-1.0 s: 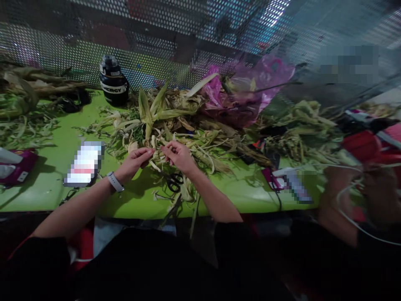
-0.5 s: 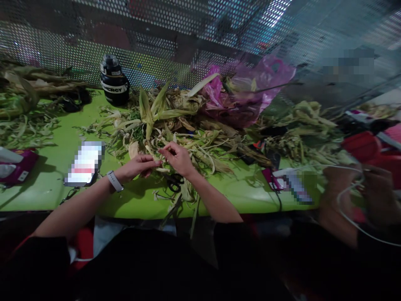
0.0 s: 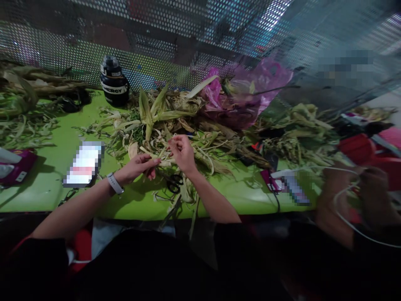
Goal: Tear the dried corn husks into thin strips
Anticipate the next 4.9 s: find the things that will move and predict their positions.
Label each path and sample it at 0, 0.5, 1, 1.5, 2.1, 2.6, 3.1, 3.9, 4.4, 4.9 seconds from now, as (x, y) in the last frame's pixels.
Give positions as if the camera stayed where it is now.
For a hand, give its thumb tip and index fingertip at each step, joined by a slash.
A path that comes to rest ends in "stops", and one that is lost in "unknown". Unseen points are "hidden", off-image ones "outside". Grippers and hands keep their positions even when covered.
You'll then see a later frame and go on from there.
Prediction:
pale dried corn husk strip: (162, 158) (158, 156) (158, 151) (150, 151) (149, 152) (162, 163) (159, 169) (161, 164) (160, 162) (151, 150)
left hand: (160, 161)/(154, 168) (158, 160)/(153, 158) (155, 153)/(151, 154) (154, 153)/(155, 153) (151, 152)/(153, 147) (158, 166)/(161, 168) unknown
right hand: (170, 142)/(172, 142) (159, 151)/(163, 158) (168, 144)/(170, 149) (148, 166)/(147, 165) (148, 177)/(153, 180) (169, 164)/(165, 169) (155, 165)/(152, 164) (162, 150)/(163, 154) (171, 140)/(169, 139) (151, 164)/(153, 170)

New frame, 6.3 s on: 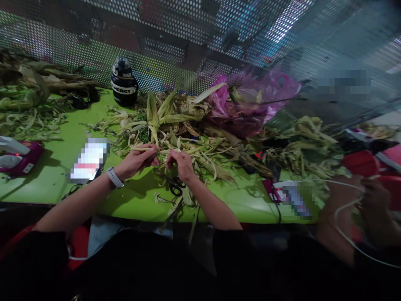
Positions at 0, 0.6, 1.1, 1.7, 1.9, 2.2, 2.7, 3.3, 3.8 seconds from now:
pale dried corn husk strip: (158, 152) (154, 152) (154, 150) (163, 166) (163, 165) (162, 160) (159, 163) (151, 155) (156, 153)
left hand: (158, 150)/(158, 152) (157, 148)/(157, 148) (154, 148)/(153, 140) (159, 164)/(166, 160) (157, 163)/(166, 158) (158, 162)/(164, 153) (161, 162)/(161, 162) (150, 141)/(151, 142) (158, 151)/(156, 149)
right hand: (171, 150)/(167, 163) (149, 169)/(150, 168) (158, 162)/(158, 160) (173, 156)/(167, 153) (174, 157)/(166, 151) (171, 154)/(167, 152) (171, 149)/(168, 148) (150, 169)/(151, 167) (163, 157)/(161, 157)

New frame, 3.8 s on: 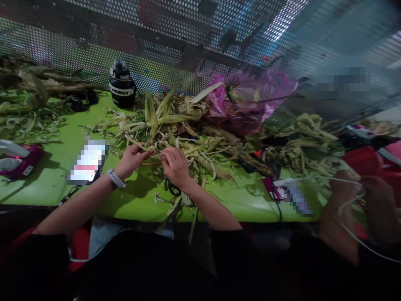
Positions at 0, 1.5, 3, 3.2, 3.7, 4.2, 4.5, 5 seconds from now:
left hand: (156, 152)/(154, 149) (156, 150)/(150, 149) (153, 157)/(160, 153) (156, 156)/(159, 151) (159, 155)/(160, 149) (156, 153)/(155, 146) (154, 151)/(151, 142) (154, 158)/(159, 156)
right hand: (161, 157)/(160, 158) (159, 157)/(163, 146) (161, 156)/(161, 155) (160, 155)/(162, 156) (160, 154)/(162, 154) (159, 154)/(162, 149) (158, 160)/(157, 155) (160, 157)/(160, 156)

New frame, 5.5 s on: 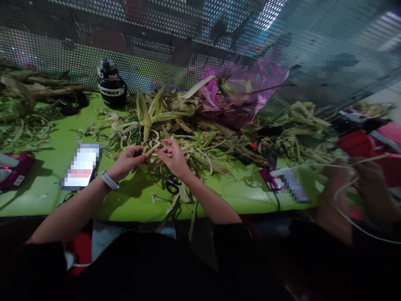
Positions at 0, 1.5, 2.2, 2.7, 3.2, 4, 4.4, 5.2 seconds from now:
pale dried corn husk strip: (151, 152) (153, 152) (155, 153) (155, 152) (157, 156) (154, 152) (153, 154) (157, 160)
left hand: (152, 157)/(150, 155) (152, 157)/(151, 149) (153, 159)/(148, 151) (154, 160)/(153, 148) (154, 162)/(157, 152) (151, 156)/(151, 147) (152, 156)/(153, 147) (152, 162)/(156, 156)
right hand: (157, 152)/(161, 144) (155, 157)/(156, 158) (156, 155)/(163, 147) (155, 155)/(155, 142) (155, 154)/(154, 149) (157, 153)/(158, 147) (156, 159)/(152, 155) (159, 151)/(159, 158)

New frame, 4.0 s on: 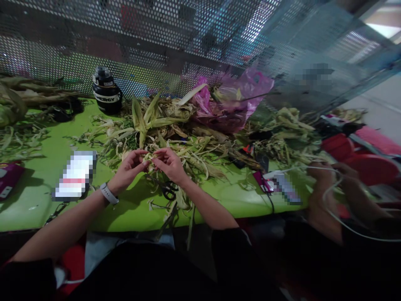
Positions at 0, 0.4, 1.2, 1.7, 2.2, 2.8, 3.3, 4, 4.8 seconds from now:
pale dried corn husk strip: (150, 159) (149, 160) (153, 167) (154, 170) (152, 177) (152, 165) (148, 163) (146, 163) (153, 176)
left hand: (148, 163)/(147, 154) (148, 163)/(149, 154) (149, 169)/(153, 162) (153, 171)/(151, 179) (157, 185)/(156, 188) (153, 169)/(149, 175) (149, 161)/(145, 167) (147, 159)/(140, 163) (160, 185)/(151, 191)
right hand: (153, 160)/(154, 154) (153, 165)/(148, 161) (155, 157)/(155, 165) (152, 164)/(156, 166) (151, 165)/(156, 166) (155, 157)/(163, 167) (153, 161)/(156, 171) (147, 167)/(151, 174) (148, 169)/(147, 171)

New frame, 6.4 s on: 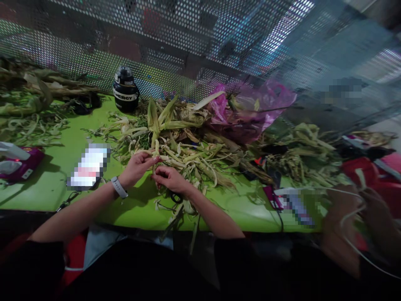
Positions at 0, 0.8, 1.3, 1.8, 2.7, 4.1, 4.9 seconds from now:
pale dried corn husk strip: (155, 162) (164, 171) (165, 174) (167, 164) (159, 163) (157, 157) (165, 167)
left hand: (160, 159)/(159, 159) (167, 177)/(168, 179) (169, 178)/(166, 183) (167, 168)/(164, 172) (159, 156)/(156, 163) (159, 159)/(156, 153) (165, 173)/(166, 172)
right hand: (152, 177)/(157, 180) (165, 166)/(159, 164) (165, 163)/(162, 164) (169, 156)/(172, 168) (161, 166)/(166, 174) (161, 175)/(168, 182) (167, 158)/(166, 167)

